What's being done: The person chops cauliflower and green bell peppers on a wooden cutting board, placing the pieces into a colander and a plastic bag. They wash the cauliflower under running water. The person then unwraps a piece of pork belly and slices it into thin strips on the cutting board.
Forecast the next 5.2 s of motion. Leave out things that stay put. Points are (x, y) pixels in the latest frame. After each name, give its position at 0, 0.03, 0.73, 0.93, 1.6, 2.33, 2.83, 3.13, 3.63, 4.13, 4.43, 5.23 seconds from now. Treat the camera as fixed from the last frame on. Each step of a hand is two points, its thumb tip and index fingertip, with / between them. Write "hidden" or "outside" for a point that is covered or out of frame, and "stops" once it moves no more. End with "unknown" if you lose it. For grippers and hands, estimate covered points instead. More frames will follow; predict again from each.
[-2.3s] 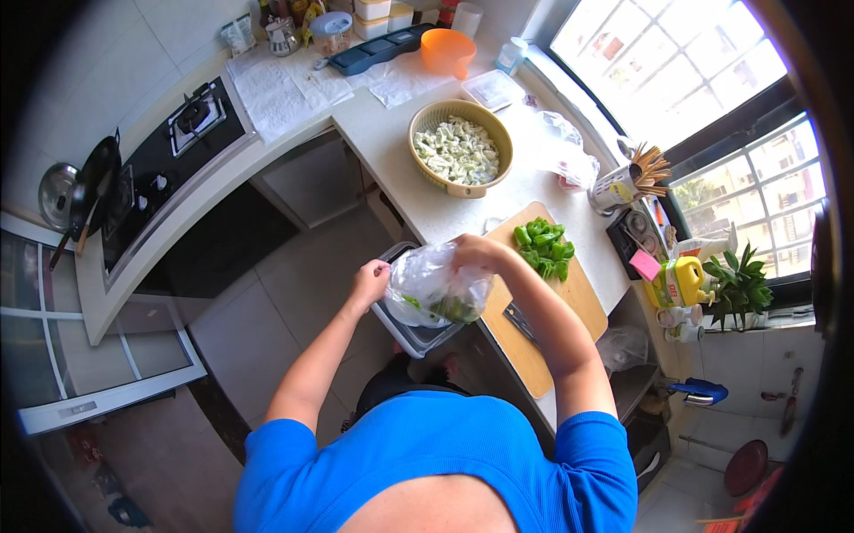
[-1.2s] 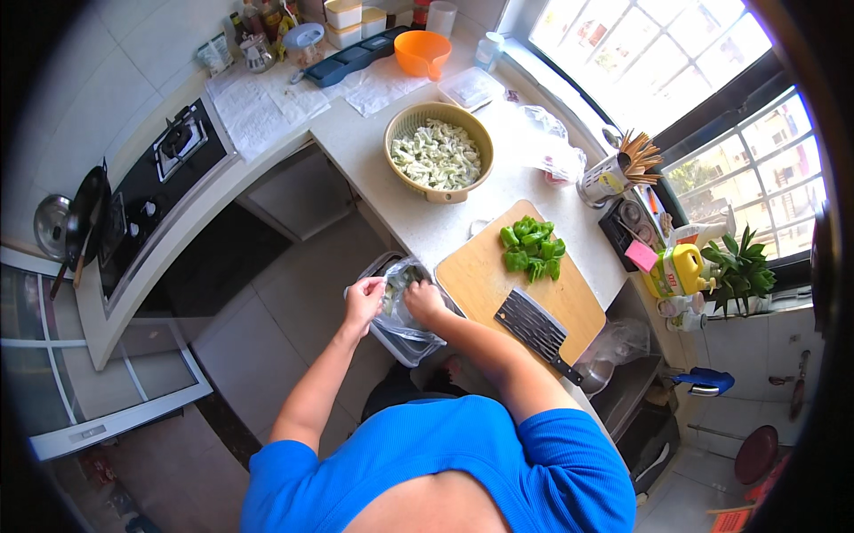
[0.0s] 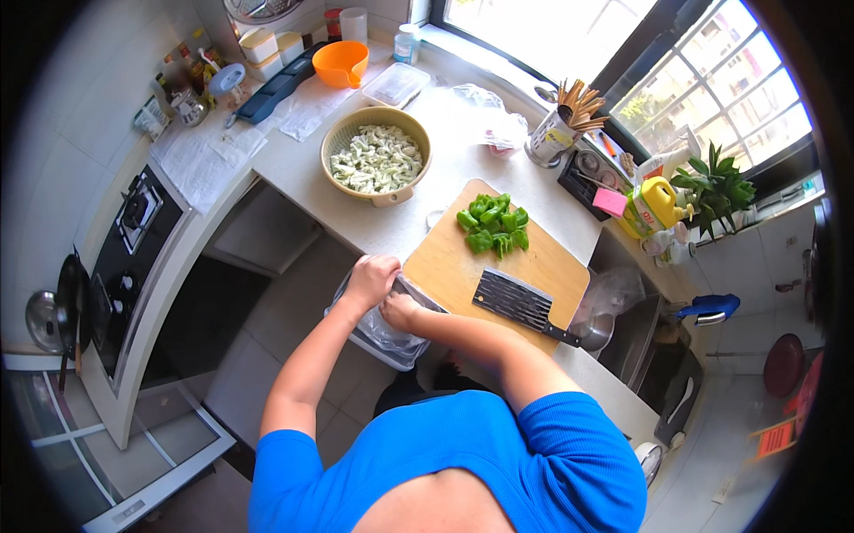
clear plastic meat bag: (607, 301) (607, 301) (607, 301) (607, 301) (613, 290) (603, 334) (595, 342) (585, 338) (575, 344) (598, 348) (590, 344) (579, 329)
piece of pork belly: hidden hidden (578, 309) (578, 309) (578, 309) (569, 313) (555, 329) (547, 335) (540, 340) (569, 336) (584, 341) (630, 349)
left hand: (397, 271)/(394, 270) (395, 271)/(393, 270) (405, 296)/(407, 292) (453, 299)/(454, 296) (613, 311)/(602, 308) (604, 294)/(603, 305) (600, 302)/(594, 311) (599, 309)/(591, 312) (587, 308)/(584, 312) (567, 315)/(561, 317) (549, 299)/(549, 299) (552, 302)/(551, 286)
right hand: (386, 320)/(387, 315) (384, 319)/(386, 315) (521, 336)/(515, 326) (601, 341)/(597, 335) (620, 299)/(625, 294) (602, 351)/(594, 347) (575, 342)/(569, 338) (557, 331)/(554, 330) (537, 337)/(534, 337) (585, 325)/(576, 327) (611, 337)/(599, 333) (653, 350)/(645, 344)

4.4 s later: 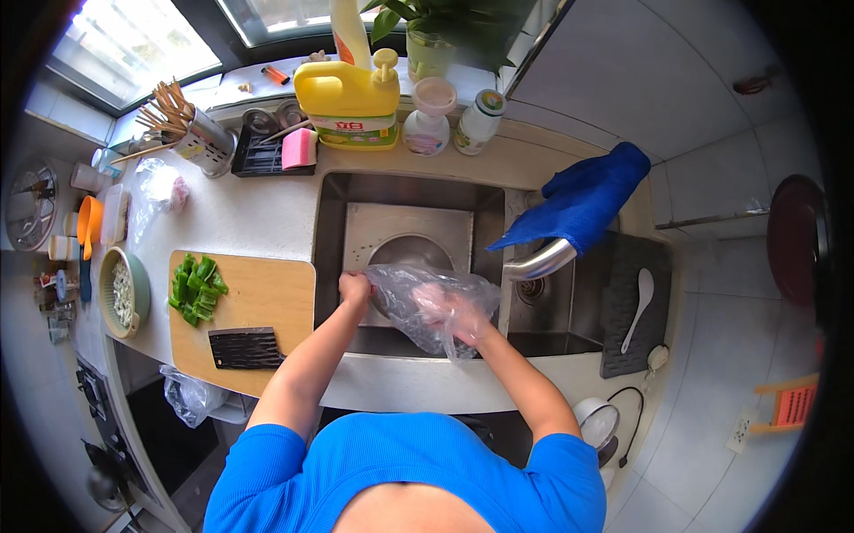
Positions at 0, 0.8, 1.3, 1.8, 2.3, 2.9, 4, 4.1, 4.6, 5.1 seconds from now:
clear plastic meat bag: (434, 306) (427, 285) (422, 301) (409, 298) stops
piece of pork belly: (434, 300) (507, 284) (516, 276) (464, 308) (430, 307) (255, 316) (287, 328) (286, 329) (288, 304) (305, 321)
black patterned cleaver: (246, 348) (246, 348) (246, 348) (246, 348) (246, 348) (264, 354) (296, 329) (293, 327) (291, 315) (278, 340)
left hand: (362, 273)/(364, 273) (365, 277)/(357, 258) (407, 303)/(422, 280) (452, 356)/(475, 307) (387, 306)/(408, 291) (187, 353)/(202, 325) (254, 360)/(233, 339) (255, 364)/(232, 339) (271, 346)/(263, 326) (284, 360)/(261, 333)
right hand: (439, 300)/(430, 293) (521, 292)/(511, 282) (551, 302)/(524, 288) (479, 312)/(459, 314) (463, 321)/(464, 311) (329, 369)/(321, 363) (352, 390)/(361, 383) (346, 387)/(355, 379) (338, 382)/(344, 373) (323, 394)/(318, 374)

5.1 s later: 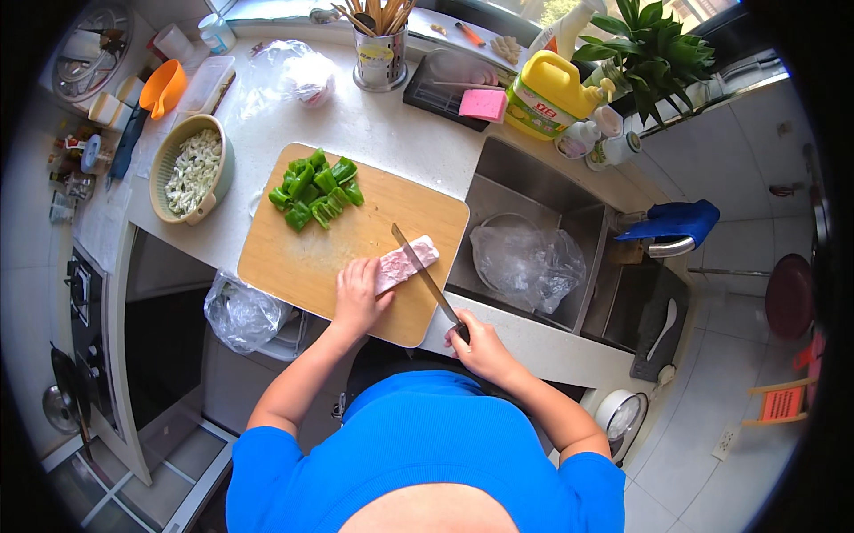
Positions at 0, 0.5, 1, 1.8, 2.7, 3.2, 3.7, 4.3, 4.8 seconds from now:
black patterned cleaver: (419, 266) (399, 265) (385, 259) (391, 265) (360, 243) (365, 251) (383, 243) (392, 283) (387, 290)
left hand: (390, 294)/(378, 259) (395, 288)/(379, 258) (394, 291)/(379, 262) (392, 289)/(380, 267) (391, 291)/(385, 270) (388, 289)/(385, 271) (389, 285)/(384, 276) (385, 296)/(388, 277) (391, 307)/(393, 286)
right hand: (450, 332)/(447, 312) (440, 316)/(439, 312) (417, 311)/(423, 306) (433, 316)/(432, 308) (398, 290)/(401, 284) (400, 300)/(406, 287) (417, 287)/(416, 290) (420, 340)/(428, 313) (417, 335)/(424, 308)

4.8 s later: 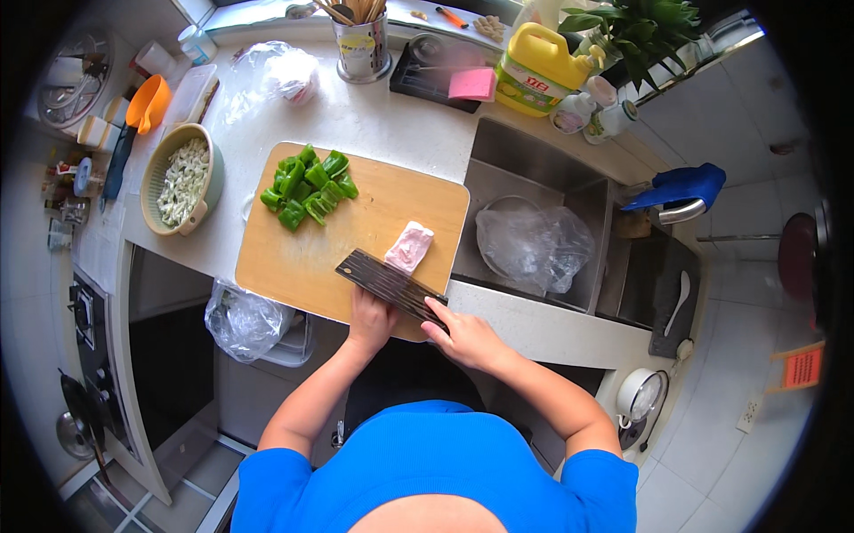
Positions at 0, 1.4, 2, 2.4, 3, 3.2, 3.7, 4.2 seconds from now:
piece of pork belly: (408, 248) (415, 260) (414, 258) (415, 258) (413, 255) (419, 264) (404, 267) (410, 254)
black patterned cleaver: (390, 284) (384, 292) (359, 278) (373, 283) (368, 273) (410, 305) (389, 241) (388, 287)
left hand: (397, 302)/(396, 280) (395, 313)/(395, 295) (398, 319)/(394, 299) (397, 317)/(394, 302) (397, 317)/(393, 307) (395, 316)/(391, 309) (393, 314)/(393, 295) (405, 310)/(409, 293)
right hand: (426, 329)/(431, 300) (413, 332)/(423, 303) (387, 324)/(399, 291) (398, 328)/(410, 296) (396, 320)/(409, 289) (426, 347)/(442, 316) (418, 288)/(418, 284) (420, 329)/(427, 297)

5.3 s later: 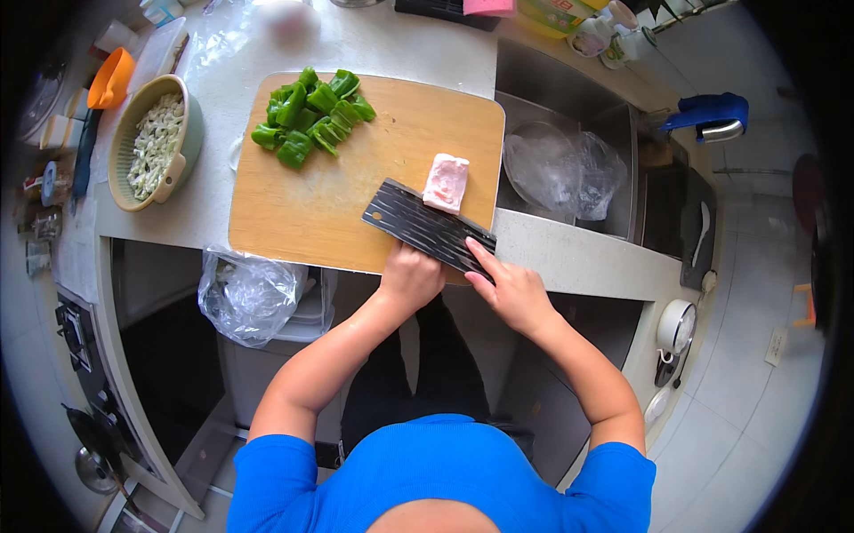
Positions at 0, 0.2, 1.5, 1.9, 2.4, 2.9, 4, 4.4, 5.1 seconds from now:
black patterned cleaver: (428, 227) (410, 211) (438, 230) (402, 202) (416, 209) (420, 208) (394, 190) (402, 195) (440, 214)
left hand: (439, 260)/(445, 237) (440, 257)/(443, 233) (435, 257)/(436, 249) (431, 262)/(429, 255) (430, 261)/(431, 250) (432, 254)/(434, 244) (427, 257)/(429, 243) (425, 258)/(425, 247) (425, 253)/(433, 236)
right hand: (467, 279)/(470, 239) (447, 263)/(451, 222) (466, 281)/(480, 244) (432, 252)/(445, 214) (448, 259)/(460, 220) (458, 258)/(464, 221) (428, 239)/(444, 204) (440, 244)/(457, 208) (467, 259)/(487, 224)

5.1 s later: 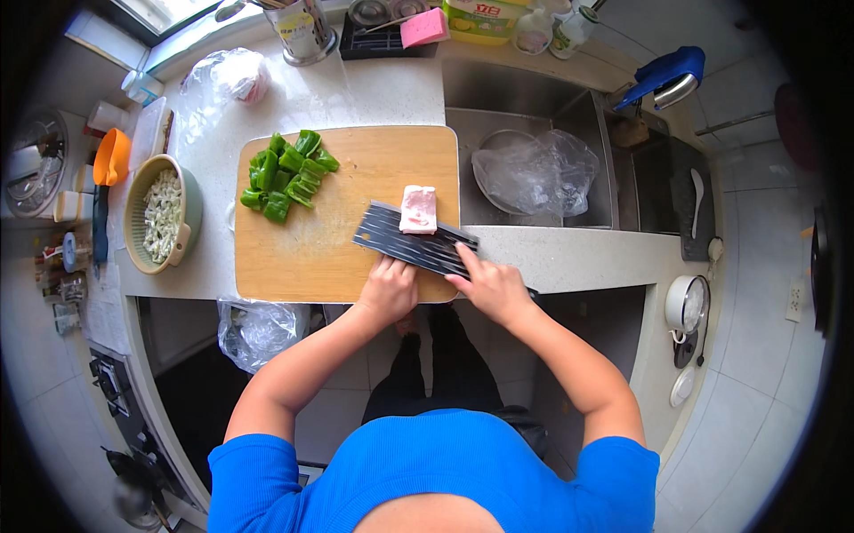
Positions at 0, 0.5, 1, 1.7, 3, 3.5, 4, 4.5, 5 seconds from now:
piece of pork belly: (418, 211) (404, 200) (414, 201) (412, 206) (402, 197) (402, 192) (412, 198) stops
black patterned cleaver: (414, 241) (362, 207) (373, 201) (398, 234) (373, 211) (366, 200) (403, 221) (395, 214) (408, 216)
left hand: (409, 278)/(414, 262) (413, 272)/(418, 253) (425, 252)/(421, 227) (418, 269)/(416, 263) (414, 272)/(417, 253) (413, 270)/(416, 238) (424, 248)/(423, 234) (417, 253)/(413, 245) (417, 254)/(413, 247)
right hand: (445, 278)/(460, 243) (412, 236)/(420, 216) (431, 229)/(436, 226) (439, 274)/(437, 241) (419, 249)/(418, 216) (416, 235)/(419, 213) (445, 252)/(449, 223) (440, 247)/(442, 216) (446, 249)/(448, 215)

